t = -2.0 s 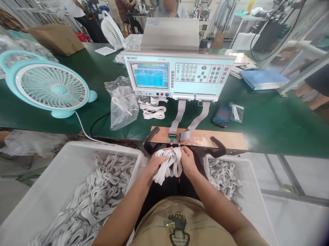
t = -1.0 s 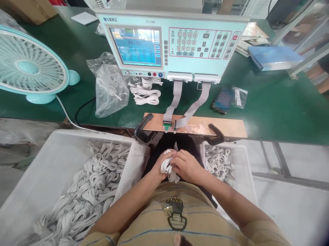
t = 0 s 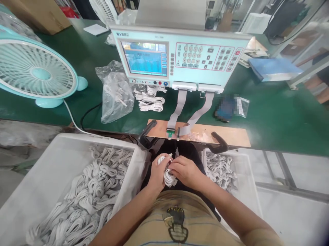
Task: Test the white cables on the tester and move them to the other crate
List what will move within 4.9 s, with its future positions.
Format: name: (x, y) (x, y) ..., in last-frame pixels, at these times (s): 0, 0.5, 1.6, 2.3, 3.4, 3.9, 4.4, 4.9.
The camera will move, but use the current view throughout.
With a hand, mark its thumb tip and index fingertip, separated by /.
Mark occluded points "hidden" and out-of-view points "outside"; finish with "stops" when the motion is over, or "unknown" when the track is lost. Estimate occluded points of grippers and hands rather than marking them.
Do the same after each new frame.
coiled white cable: (170, 178) (176, 157) (173, 154) (173, 153) hidden hidden hidden hidden
coiled white cable: (161, 161) (163, 152) (163, 154) (163, 156) (168, 171) (172, 171) (167, 170) (176, 160)
left hand: (170, 156)/(168, 158) (171, 149)/(171, 150) (171, 142)/(169, 146) (170, 139)/(170, 145) (166, 147)/(169, 153) (170, 147)/(174, 154) (169, 146)/(172, 152) (173, 157)/(176, 152)
right hand: (172, 170)/(169, 169) (178, 144)/(178, 148) (176, 143)/(176, 145) (177, 140)/(173, 142) (208, 168)/(211, 171) (181, 180)/(173, 175) (175, 182)/(170, 175) (178, 150)/(176, 155)

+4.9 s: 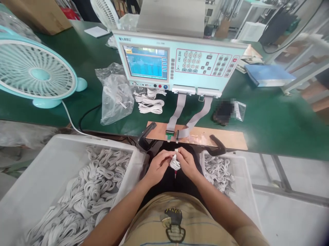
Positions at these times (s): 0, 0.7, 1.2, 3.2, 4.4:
coiled white cable: (175, 163) (176, 159) (174, 157) (171, 156) hidden
coiled white cable: hidden hidden hidden (72, 173) (176, 179)
coiled white cable: hidden hidden hidden (69, 185) (169, 181)
left hand: (172, 160)/(175, 155) (172, 150)/(172, 155) (168, 145)/(170, 152) (56, 167)/(50, 162) (180, 155)/(178, 162)
right hand: (177, 153)/(175, 158) (177, 145)/(175, 148) (176, 145)/(175, 147) (174, 144)/(172, 146) (201, 174)/(204, 177)

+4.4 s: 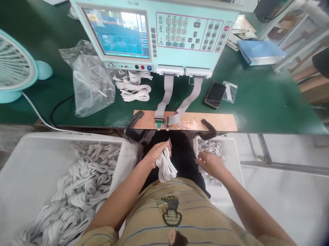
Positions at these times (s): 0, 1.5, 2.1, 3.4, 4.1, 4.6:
coiled white cable: (169, 165) (164, 149) (164, 149) (162, 143) stops
coiled white cable: (162, 168) (147, 161) hidden (156, 154) (158, 158) (156, 155)
left hand: (171, 141)/(170, 149) (166, 147)/(164, 146) (161, 143)/(160, 143) (158, 133)/(162, 135) (159, 131)/(162, 138) (160, 129)/(158, 137)
right hand: (194, 158)/(196, 160) (168, 134)/(167, 139) (166, 133)/(166, 138) (166, 132)/(166, 137) (165, 131)/(165, 137) (164, 131)/(163, 135)

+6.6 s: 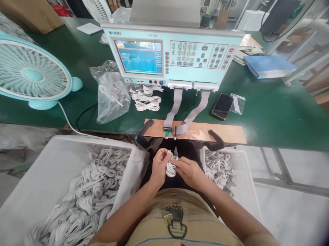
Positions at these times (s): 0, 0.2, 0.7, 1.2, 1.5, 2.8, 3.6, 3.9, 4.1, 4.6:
coiled white cable: (171, 167) (177, 160) (174, 154) (172, 153) (173, 153) hidden (174, 152) stops
left hand: (172, 154)/(169, 155) (174, 151)/(171, 152) (170, 147)/(172, 148) (167, 142)/(168, 147) (168, 140)/(169, 146) (99, 189)/(102, 182) unknown
right hand: (177, 169)/(169, 163) (180, 151)/(176, 154) (173, 142)/(171, 145) (173, 141)/(172, 142) (173, 140)/(172, 142) unknown

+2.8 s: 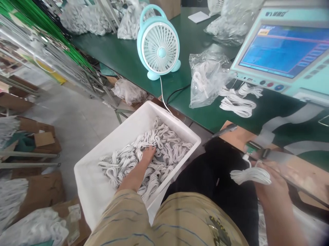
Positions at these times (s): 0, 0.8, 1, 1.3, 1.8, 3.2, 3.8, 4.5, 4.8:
coiled white cable: hidden hidden hidden hidden hidden (273, 205) (259, 201) (243, 207) (243, 204)
coiled white cable: hidden hidden hidden hidden hidden hidden (235, 208) (232, 215) (231, 214)

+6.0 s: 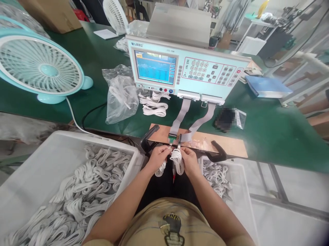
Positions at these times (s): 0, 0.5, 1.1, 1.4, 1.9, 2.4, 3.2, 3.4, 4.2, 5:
coiled white cable: (161, 168) (164, 170) (163, 169) (164, 170) (167, 170) (170, 178) (186, 178) (185, 179) (180, 173) (179, 161)
left hand: (172, 149)/(171, 156) (172, 148)/(171, 154) (172, 147)/(172, 154) (173, 144)/(171, 152) (173, 145)/(172, 153) (163, 152)/(163, 159) (186, 178)/(184, 175) (182, 174)/(182, 174) (177, 166)/(182, 167) (173, 152)/(174, 153)
right hand: (179, 149)/(178, 151) (179, 149)/(178, 151) (178, 149)/(176, 150) (178, 148)/(175, 148) (178, 148)/(177, 153) (206, 182)/(208, 179) (183, 183)/(182, 169) (184, 183)/(183, 169) (180, 159)/(178, 161) (179, 149)/(179, 151)

